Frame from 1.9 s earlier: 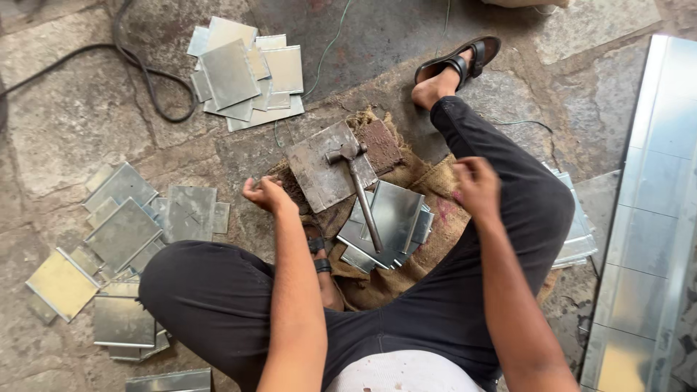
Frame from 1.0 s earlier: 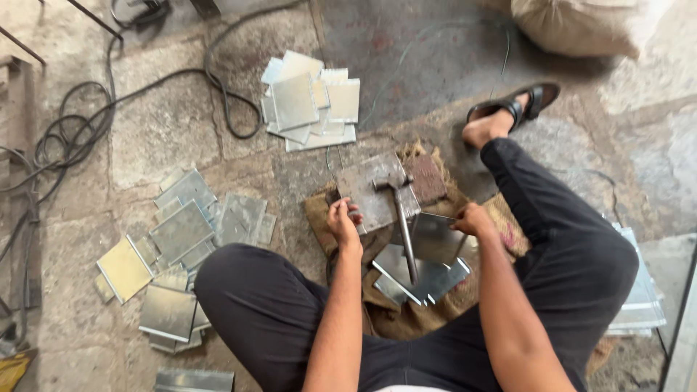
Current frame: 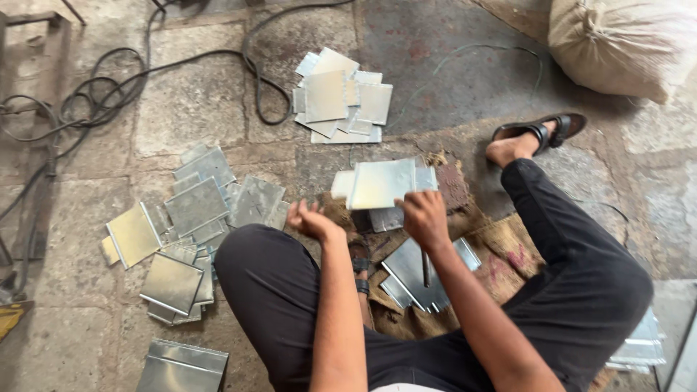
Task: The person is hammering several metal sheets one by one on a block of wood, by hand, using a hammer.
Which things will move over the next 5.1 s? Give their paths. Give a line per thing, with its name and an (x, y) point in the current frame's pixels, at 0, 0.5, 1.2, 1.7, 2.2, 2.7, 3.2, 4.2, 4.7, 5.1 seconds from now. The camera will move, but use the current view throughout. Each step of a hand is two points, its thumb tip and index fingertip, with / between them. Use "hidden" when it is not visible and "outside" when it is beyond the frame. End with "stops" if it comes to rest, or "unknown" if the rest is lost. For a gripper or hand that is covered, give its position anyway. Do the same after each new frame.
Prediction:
metal hammer: (425, 267) (423, 238) (429, 214) (446, 213) (474, 204) (481, 218) (512, 229) (446, 205) (452, 178) (444, 173)
left hand: (299, 201)/(294, 199) (401, 199)/(390, 179) (395, 236)/(392, 195) (380, 192)/(389, 186) (398, 168)/(397, 148) (396, 186)/(396, 169) (402, 176)/(403, 159) (398, 175)/(390, 150) (394, 177)/(390, 155) (390, 181)/(389, 160)
right hand: (408, 202)/(397, 200) (409, 240)/(420, 230) (415, 227)/(416, 234) (430, 220)/(428, 224) (462, 225)/(463, 235) (466, 234)/(462, 235) (485, 242)/(479, 234) (451, 216)/(452, 222) (450, 197)/(447, 211) (446, 188)/(442, 201)

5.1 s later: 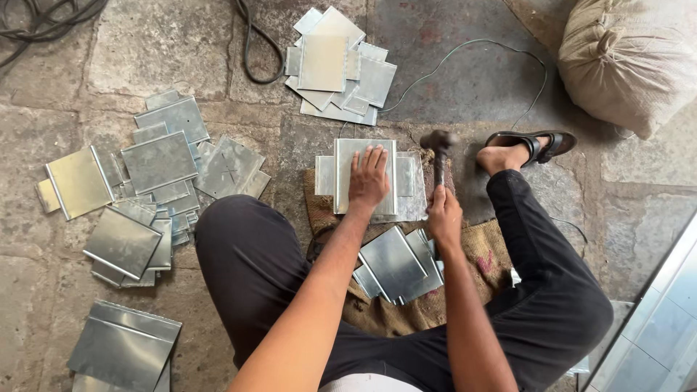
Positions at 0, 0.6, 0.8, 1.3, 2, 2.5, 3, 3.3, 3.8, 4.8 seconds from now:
metal hammer: (439, 174) (422, 227) (424, 224) (586, 322) (604, 314) (470, 203) (422, 223) (624, 304) (428, 219) (617, 287)
right hand: (438, 189)/(430, 201) (424, 238)/(422, 253) (421, 239)/(417, 251) (516, 301)/(488, 270) (547, 309)/(520, 263) (474, 244)/(459, 257) (430, 245)/(423, 261) (596, 322)/(553, 277) (431, 253)/(425, 270) (567, 281)/(537, 278)

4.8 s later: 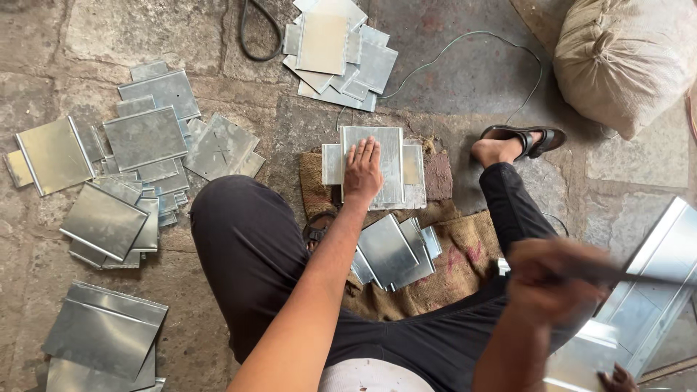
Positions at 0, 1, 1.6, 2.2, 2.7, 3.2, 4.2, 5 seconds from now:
metal hammer: (621, 274) (478, 230) (607, 291) (628, 251) (461, 176) (417, 193) (576, 181) (624, 194)
tabbed metal sheet: (371, 164) (373, 165) (374, 173) (374, 174) (376, 173) (374, 174) (376, 185) (376, 186)
left hand: (373, 160)/(376, 138) (374, 163)/(377, 141) (375, 171)/(378, 150) (375, 162)/(378, 142) (377, 162)/(379, 145) (377, 166)/(380, 146) (378, 170)/(382, 152) (379, 173)/(382, 155)
right hand: (574, 269)/(542, 265) (468, 232)/(459, 229) (545, 256)/(518, 237) (601, 262)/(560, 238) (460, 217)/(450, 231) (430, 207)/(421, 225) (538, 222)/(510, 219) (559, 229)/(523, 215)

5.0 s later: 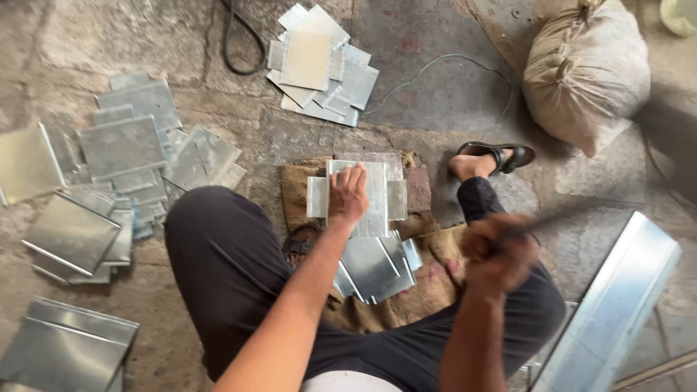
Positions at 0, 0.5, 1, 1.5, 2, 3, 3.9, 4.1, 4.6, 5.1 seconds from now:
metal hammer: (583, 205) (416, 185) (400, 212) (414, 213) (398, 221) (496, 246) (435, 236) (418, 225) (397, 239) (413, 239)
tabbed metal sheet: (357, 198) (357, 197) (358, 194) (358, 188) (359, 181) (353, 172) (355, 170) (354, 169) (354, 170) (349, 183)
left hand: (360, 185)/(363, 168) (360, 185)/(363, 167) (359, 182)/(365, 163) (370, 181)/(363, 159) (358, 165)/(364, 150) (361, 169)/(363, 148) (357, 172)/(362, 148) (357, 167)/(362, 145) (357, 171)/(361, 147) (357, 185)/(354, 160)
right hand: (526, 237)/(494, 225) (418, 212)/(408, 230) (408, 227)/(403, 243) (410, 234)/(406, 246) (403, 247)/(403, 263) (475, 274)/(450, 273) (414, 263)/(411, 269) (420, 260)/(411, 275) (403, 267)/(403, 284) (403, 263)/(404, 271)

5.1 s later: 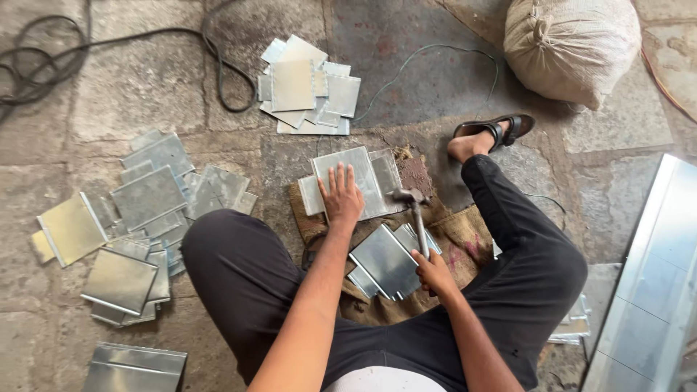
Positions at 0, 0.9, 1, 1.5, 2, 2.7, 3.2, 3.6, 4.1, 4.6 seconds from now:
metal hammer: (419, 226) (419, 223) (420, 223) (419, 222) (420, 223) (427, 216) (407, 228) stops
left hand: (356, 186)/(349, 164) (368, 221)/(368, 195) (368, 221)/(369, 197) (354, 159)/(354, 148) (362, 173)/(350, 154) (359, 173)/(355, 154) stops
right hand: (413, 251)/(417, 260) (411, 242)/(412, 242) (410, 242)/(411, 244) (407, 246)/(410, 249) (407, 247)/(411, 252) (414, 248)/(417, 247) (412, 254)/(407, 264) stops

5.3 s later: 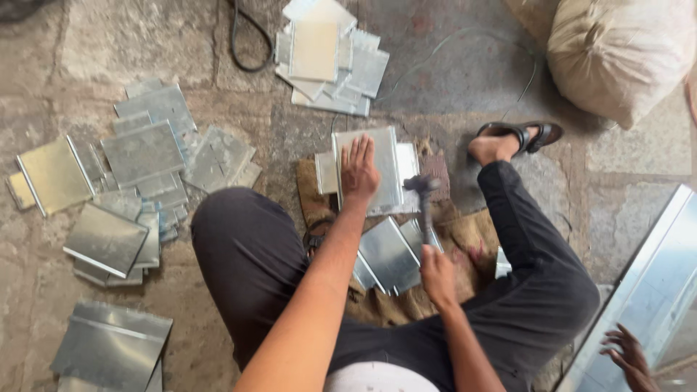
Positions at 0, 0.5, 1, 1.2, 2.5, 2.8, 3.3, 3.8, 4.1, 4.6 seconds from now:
metal hammer: (425, 216) (514, 261) (608, 286) (471, 223) (505, 240) (474, 181) (418, 195) (561, 222) (441, 165) (435, 184)
tabbed metal sheet: (367, 169) (367, 170) (368, 168) (367, 169) (370, 189) (371, 188) (370, 188) (371, 188) (371, 186) (373, 179)
left hand: (365, 163)/(368, 137) (368, 162)/(370, 137) (369, 162)/(373, 139) (370, 161)/(374, 139) (374, 182)/(373, 153) (375, 182)/(375, 157) (374, 183)/(375, 157) (376, 180)/(377, 156) (380, 179)/(377, 155) (378, 172)/(377, 149)
right hand: (427, 247)/(422, 263) (465, 254)/(458, 241) (540, 278)/(518, 246) (449, 243)/(441, 233) (473, 242)/(457, 237) (481, 225)/(463, 240) (424, 221)/(420, 236) (499, 222)/(481, 210) (447, 198)/(438, 215) (439, 215)/(432, 230)

